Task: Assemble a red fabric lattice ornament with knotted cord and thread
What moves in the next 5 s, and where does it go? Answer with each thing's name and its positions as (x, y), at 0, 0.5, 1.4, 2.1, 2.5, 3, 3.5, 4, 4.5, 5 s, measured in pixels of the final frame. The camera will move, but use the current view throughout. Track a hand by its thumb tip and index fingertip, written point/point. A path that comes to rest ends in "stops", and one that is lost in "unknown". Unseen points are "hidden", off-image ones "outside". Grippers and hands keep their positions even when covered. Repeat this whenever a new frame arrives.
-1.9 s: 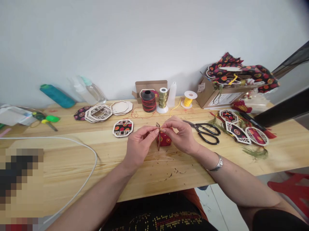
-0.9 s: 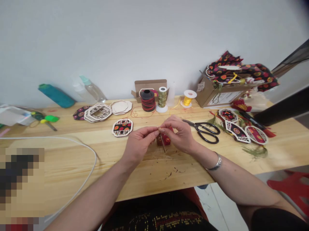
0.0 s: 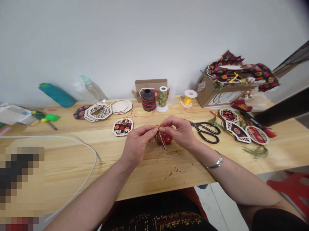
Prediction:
dark red knotted cord: (160, 134) (159, 136) (161, 135) (162, 135) (162, 133) (161, 134) (158, 130) (156, 129) (159, 131) (160, 131)
left hand: (159, 130)/(157, 127) (161, 132)/(160, 129) (163, 132)/(162, 130) (161, 132)/(161, 130) (162, 133)/(163, 131) (159, 132)/(161, 133) (159, 129)/(159, 133) (156, 127)/(158, 132) (161, 131)/(164, 138) (161, 130)/(163, 131)
right hand: (160, 128)/(161, 128) (160, 130)/(161, 133) (160, 129)/(161, 132) (162, 126)/(164, 130) (162, 126)/(165, 129) (162, 125)/(165, 130) (159, 140)/(155, 113) (167, 122)/(161, 115) (163, 127)/(162, 131) (163, 126)/(162, 131)

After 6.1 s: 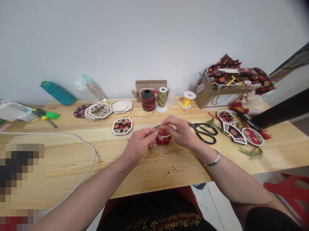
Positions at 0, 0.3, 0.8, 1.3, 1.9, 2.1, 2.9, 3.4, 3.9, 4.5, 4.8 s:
dark red knotted cord: (158, 130) (158, 130) (157, 130) (158, 131) (155, 130) (156, 130) (155, 130) (153, 131) (153, 128) (153, 128) (150, 126)
left hand: (163, 132)/(163, 136) (161, 132)/(162, 137) (158, 131)/(161, 131) (158, 132)/(160, 135) (156, 131)/(159, 132) (156, 132)/(159, 130) (155, 133)/(159, 133) (153, 130)/(156, 131) (155, 128)/(155, 130) (154, 129)/(155, 131) (151, 127)/(153, 129)
right hand: (162, 125)/(162, 130) (162, 125)/(161, 130) (161, 127)/(161, 131) (162, 124)/(160, 129) (157, 131)/(157, 132) (158, 130)/(158, 132) (158, 130)/(157, 132) (158, 132)/(156, 135) (174, 114)/(173, 118) (174, 114)/(172, 117) (174, 113)/(175, 118)

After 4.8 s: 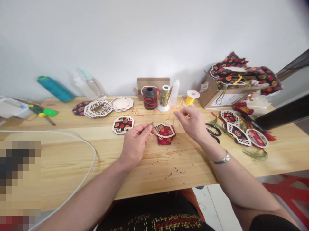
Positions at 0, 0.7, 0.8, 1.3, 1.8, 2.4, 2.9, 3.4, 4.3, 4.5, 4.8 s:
dark red knotted cord: (152, 126) (152, 125) (152, 125) (159, 131) (159, 133) (160, 137) (161, 137) (165, 139) (162, 136) stops
black scissors: (212, 131) (212, 131) (212, 131) (212, 131) (212, 131) (212, 131) (212, 131) (212, 131) (201, 127) stops
yellow thread: (171, 116) (167, 112) (167, 117) (170, 125) (163, 136) (167, 135) (166, 138) (168, 135) (165, 132) stops
left hand: (153, 127)/(155, 129) (154, 126)/(155, 130) (154, 127)/(155, 130) (163, 133)/(161, 134) (162, 133)/(160, 135) (165, 136)/(163, 139) (165, 138)/(164, 139) (164, 141)/(168, 141) (160, 137)/(163, 134) stops
right hand: (177, 112)/(178, 118) (168, 120)/(167, 124) (169, 118)/(168, 123) (170, 127)/(170, 130) (163, 141)/(163, 143) (170, 141)/(167, 144) (168, 142)/(166, 143) (168, 142)/(165, 144) (209, 134)/(202, 130) (212, 133)/(205, 129) (215, 135)/(209, 133)

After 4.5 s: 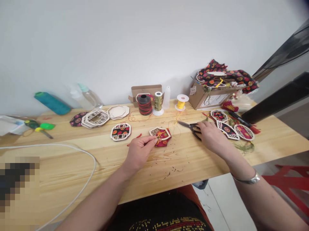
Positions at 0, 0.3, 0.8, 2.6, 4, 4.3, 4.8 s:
black scissors: (193, 128) (194, 128) (194, 150) hidden (201, 132) stops
right hand: (204, 131)/(198, 129) (207, 133)/(202, 132) (198, 151)/(188, 158) (171, 127)/(170, 128) (156, 131)/(158, 133) (155, 133)/(159, 134) (159, 128)/(163, 131)

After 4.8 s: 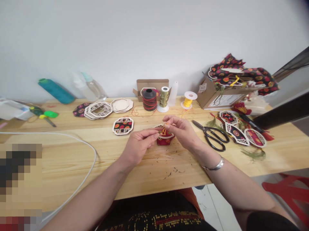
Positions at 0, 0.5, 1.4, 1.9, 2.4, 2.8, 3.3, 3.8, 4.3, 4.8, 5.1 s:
yellow thread: (164, 130) (161, 132) (165, 141) (166, 144) (164, 145) (161, 142) (157, 135) (157, 132) stops
left hand: (160, 135)/(162, 131) (161, 137)/(164, 135) (158, 133)/(161, 132) (159, 136)/(164, 135) (158, 135)/(162, 138) (155, 133)/(160, 134) (154, 130)/(158, 132) (156, 130)/(158, 131) (155, 131)/(158, 131) stops
right hand: (164, 126)/(167, 129) (159, 130)/(163, 133) (159, 138)/(161, 141) (159, 142)/(163, 144) (157, 142)/(162, 145) (157, 140)/(158, 143) (157, 134)/(157, 137) stops

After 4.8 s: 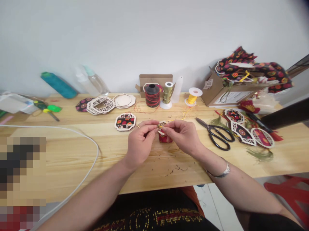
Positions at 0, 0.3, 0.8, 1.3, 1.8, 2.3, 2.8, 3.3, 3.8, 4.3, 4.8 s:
yellow thread: (159, 128) (159, 128) (155, 127) (151, 127) (151, 127) (151, 127) (152, 126) (152, 127) (156, 127) stops

